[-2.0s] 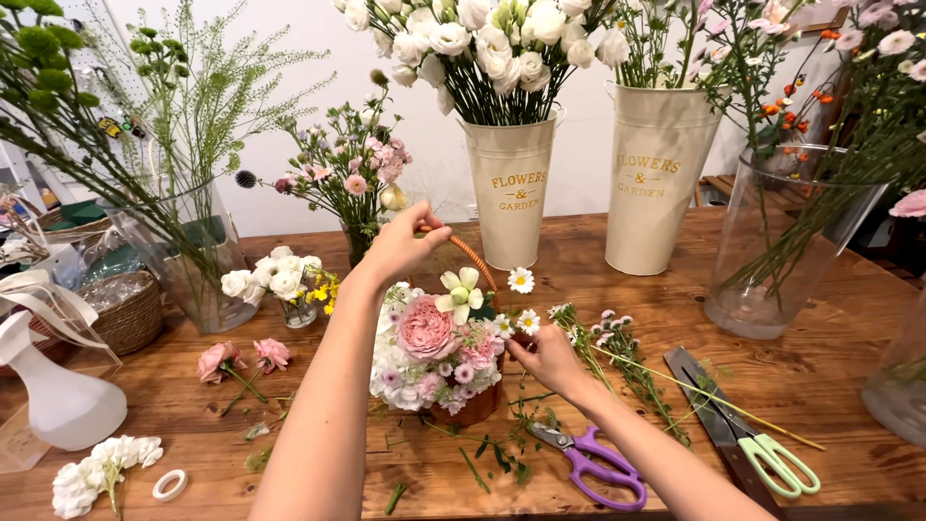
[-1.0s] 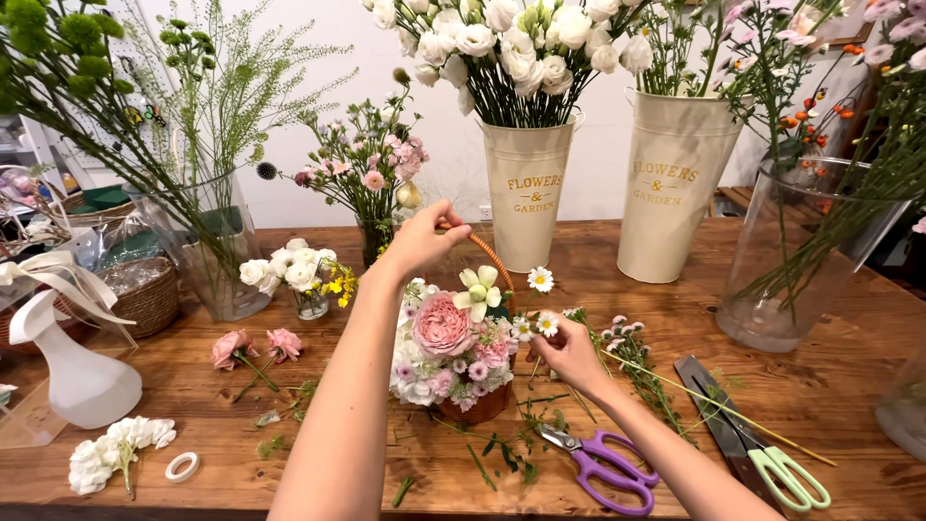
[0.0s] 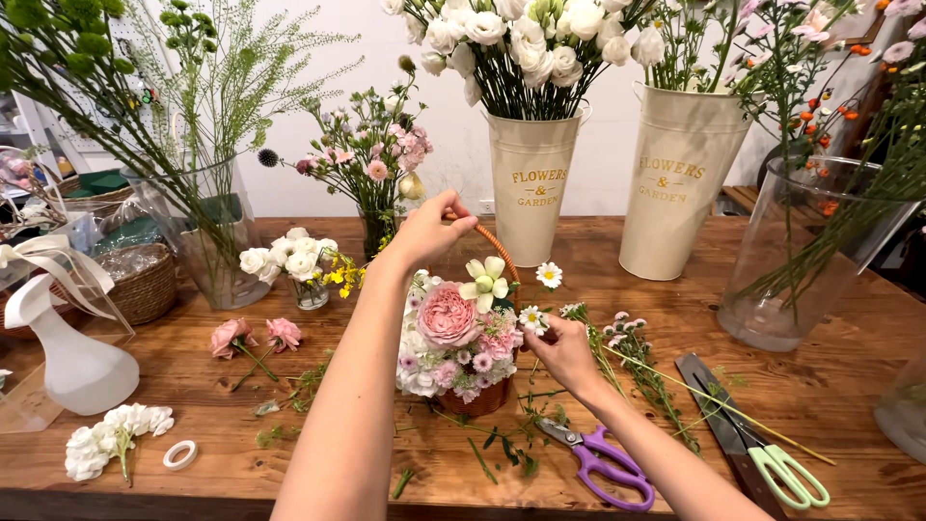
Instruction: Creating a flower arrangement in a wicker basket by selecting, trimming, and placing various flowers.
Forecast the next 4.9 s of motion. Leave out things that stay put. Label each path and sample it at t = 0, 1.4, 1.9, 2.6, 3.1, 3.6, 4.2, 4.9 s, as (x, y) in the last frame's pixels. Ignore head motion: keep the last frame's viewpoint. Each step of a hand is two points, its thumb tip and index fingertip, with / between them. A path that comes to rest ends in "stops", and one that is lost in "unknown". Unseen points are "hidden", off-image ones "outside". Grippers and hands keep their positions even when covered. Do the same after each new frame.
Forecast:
white daisy sprig: (537, 307) (538, 275) stops
left hand: (476, 223)/(473, 220) (467, 225)/(445, 228) (461, 224)/(448, 228) (450, 222)/(445, 226) (440, 226)/(439, 229) (445, 228)/(440, 229) (445, 231)/(443, 224) (449, 235)/(446, 224)
right hand: (525, 335)/(528, 341) (533, 302)/(531, 279) (530, 345)/(529, 335) (656, 397)/(652, 392) (629, 404)/(627, 400) (660, 422)/(691, 447) (652, 343)/(649, 343) (565, 289)/(567, 278)

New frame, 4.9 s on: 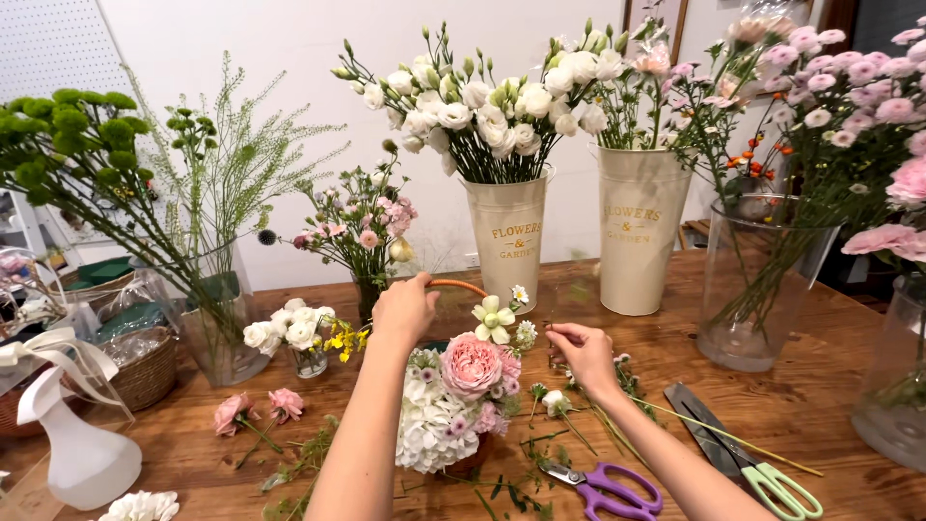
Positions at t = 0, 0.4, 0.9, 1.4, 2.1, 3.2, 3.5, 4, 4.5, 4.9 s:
purple-handled scissors: (606, 489) (606, 489) (606, 489) (606, 489) (606, 489) (606, 489) (606, 489) (631, 502) (623, 514) (648, 451)
left hand: (436, 295)/(432, 285) (438, 296)/(433, 282) (374, 347)/(367, 332) (435, 326)/(433, 311) (386, 366)/(357, 312) (438, 508)/(426, 497) (438, 510)/(433, 500) (452, 499)/(437, 496) (437, 502)/(427, 482) (440, 501)/(429, 479)
right hand: (549, 335)/(549, 325) (543, 345)/(543, 336) (577, 416)/(574, 419) (551, 365)/(553, 350) (530, 359)/(520, 352) outside/(562, 506) outside/(548, 502) (557, 492)/(556, 486) outside/(622, 478) (632, 476)/(657, 422)

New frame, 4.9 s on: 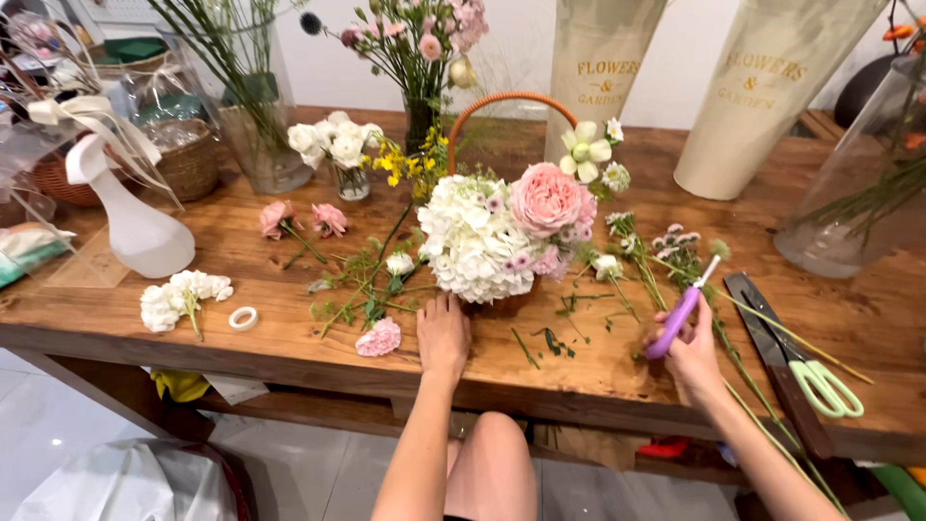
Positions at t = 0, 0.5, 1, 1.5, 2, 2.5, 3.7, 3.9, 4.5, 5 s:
purple-handled scissors: (680, 311) (659, 325) (641, 324) stops
pink carnation stem: (379, 339) (384, 318) (388, 297) (357, 210) (375, 166) (428, 175) (407, 218) (409, 280) (424, 318) (425, 320)
left hand: (461, 318)/(454, 299) (412, 302)/(412, 299) (393, 288)/(391, 289) (368, 250)/(329, 198) (377, 192)/(358, 176) (411, 207)/(415, 178) (381, 220)/(375, 215) (370, 271)/(384, 261) (377, 301)/(393, 294) (385, 306)/(395, 295)
right hand: (655, 330)/(697, 289) (632, 317)/(643, 304) (617, 318)/(624, 301) (613, 317)/(619, 298) stops

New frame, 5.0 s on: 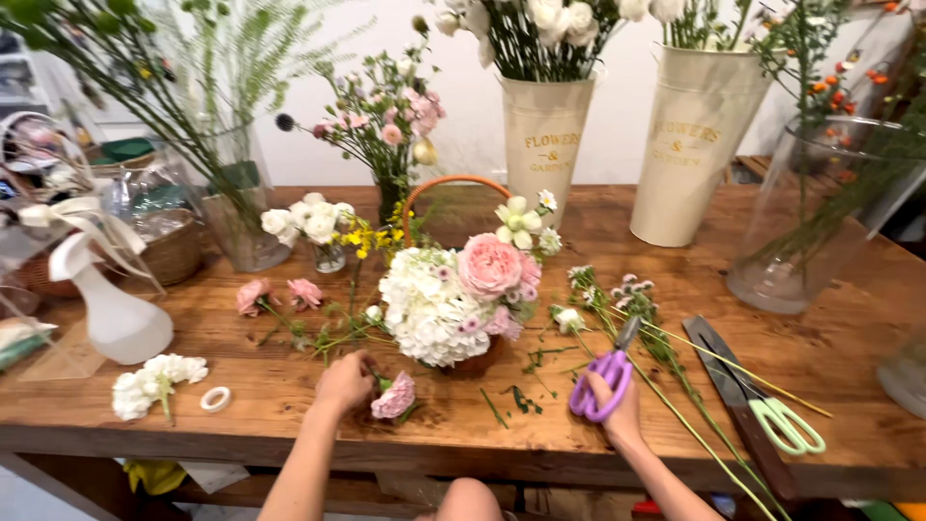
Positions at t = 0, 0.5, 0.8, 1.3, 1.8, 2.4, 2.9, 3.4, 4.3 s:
purple-handled scissors: (606, 378) (607, 376) (600, 347) (573, 291) (556, 298) (562, 266) (582, 257) (674, 225) (620, 329)
pale pink pompon flower stem: (391, 133) (391, 133) (391, 133) (391, 133) (391, 133) (401, 135) (388, 57) outside (660, 231)
left hand: (364, 380)/(375, 368) (356, 344)/(357, 330) (338, 281)/(343, 275) (387, 194)/(389, 186) (404, 173)/(397, 162) (403, 162)/(399, 155) (392, 91)/(393, 72) (361, 30)/(381, 16) (606, 285)/(618, 272)
right hand: (587, 375)/(590, 360) (591, 374)/(593, 356) (580, 347)/(587, 328) (540, 276)/(553, 259) (532, 297)/(542, 283) (540, 261)/(551, 254) (571, 256)/(567, 251) (646, 210)/(653, 205) (584, 314)/(600, 299)

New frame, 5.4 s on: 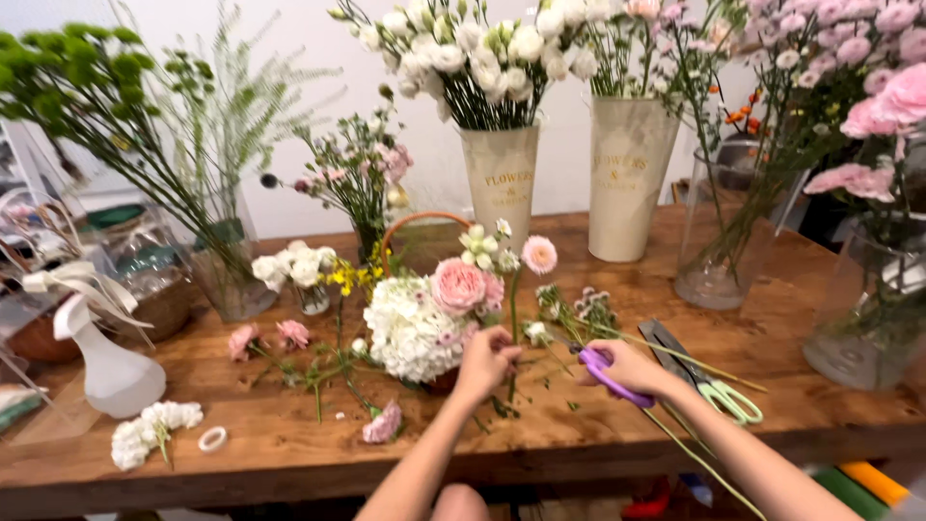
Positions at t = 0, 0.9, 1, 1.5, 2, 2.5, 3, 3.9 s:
purple-handled scissors: (611, 373) (612, 419) stops
pale pink pompon flower stem: (538, 256) (555, 247) (571, 249) (570, 251) (481, 127) (512, 209) (501, 227) (497, 222)
left hand: (523, 351)/(515, 346) (543, 348)/(538, 344) (550, 348)/(544, 344) (566, 272)/(560, 264) (487, 153)/(492, 146) (493, 230)/(495, 228) (465, 229)/(473, 226) (484, 231)/(499, 227)
right hand: (578, 383)/(579, 367) (564, 355)/(556, 342) (559, 334)/(552, 313) (555, 308)/(549, 298) (566, 318)/(558, 310) (583, 326)/(573, 321) (579, 326)/(567, 319) (566, 327)/(555, 320)

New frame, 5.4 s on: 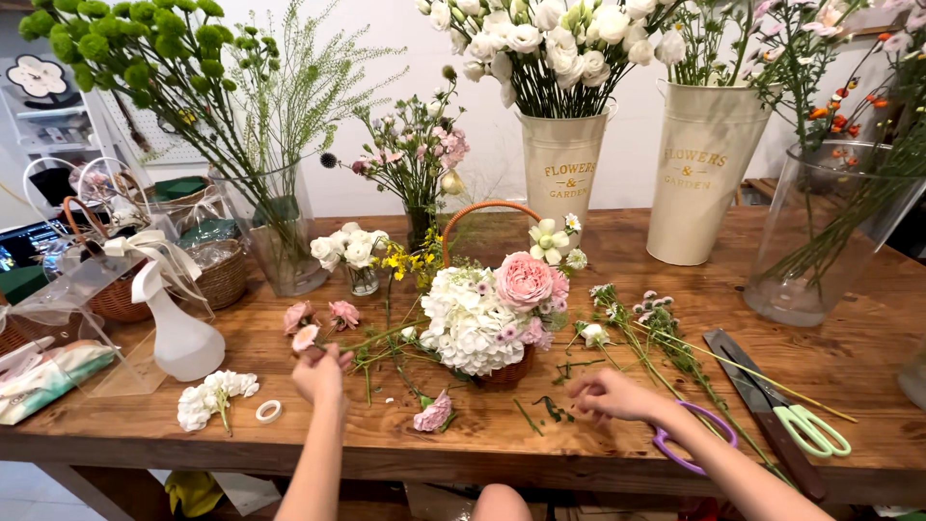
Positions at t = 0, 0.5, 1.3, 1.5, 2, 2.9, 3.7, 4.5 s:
purple-handled scissors: (683, 431) (683, 431) (683, 431) (683, 431) (683, 431) (675, 437) (669, 431) (704, 400)
pale pink pompon flower stem: (305, 339) (373, 358) (470, 386) stops
thin green lace flower sprig: hidden hidden hidden hidden (313, 273) (381, 308) (572, 339) (602, 304)
left hand: (334, 347)/(326, 348) (428, 372)/(428, 366) (355, 333)/(352, 335) (352, 326)/(351, 326) (337, 300)/(340, 300) (396, 344)/(393, 345) (569, 386)/(569, 388) (597, 368)/(595, 367)
right hand: (577, 404)/(568, 396) (611, 411)/(608, 408) (596, 384)/(589, 382) (592, 387)/(584, 387) (632, 393)/(621, 392) (664, 448)/(664, 413) (642, 452)/(648, 427) (666, 398)/(666, 394)

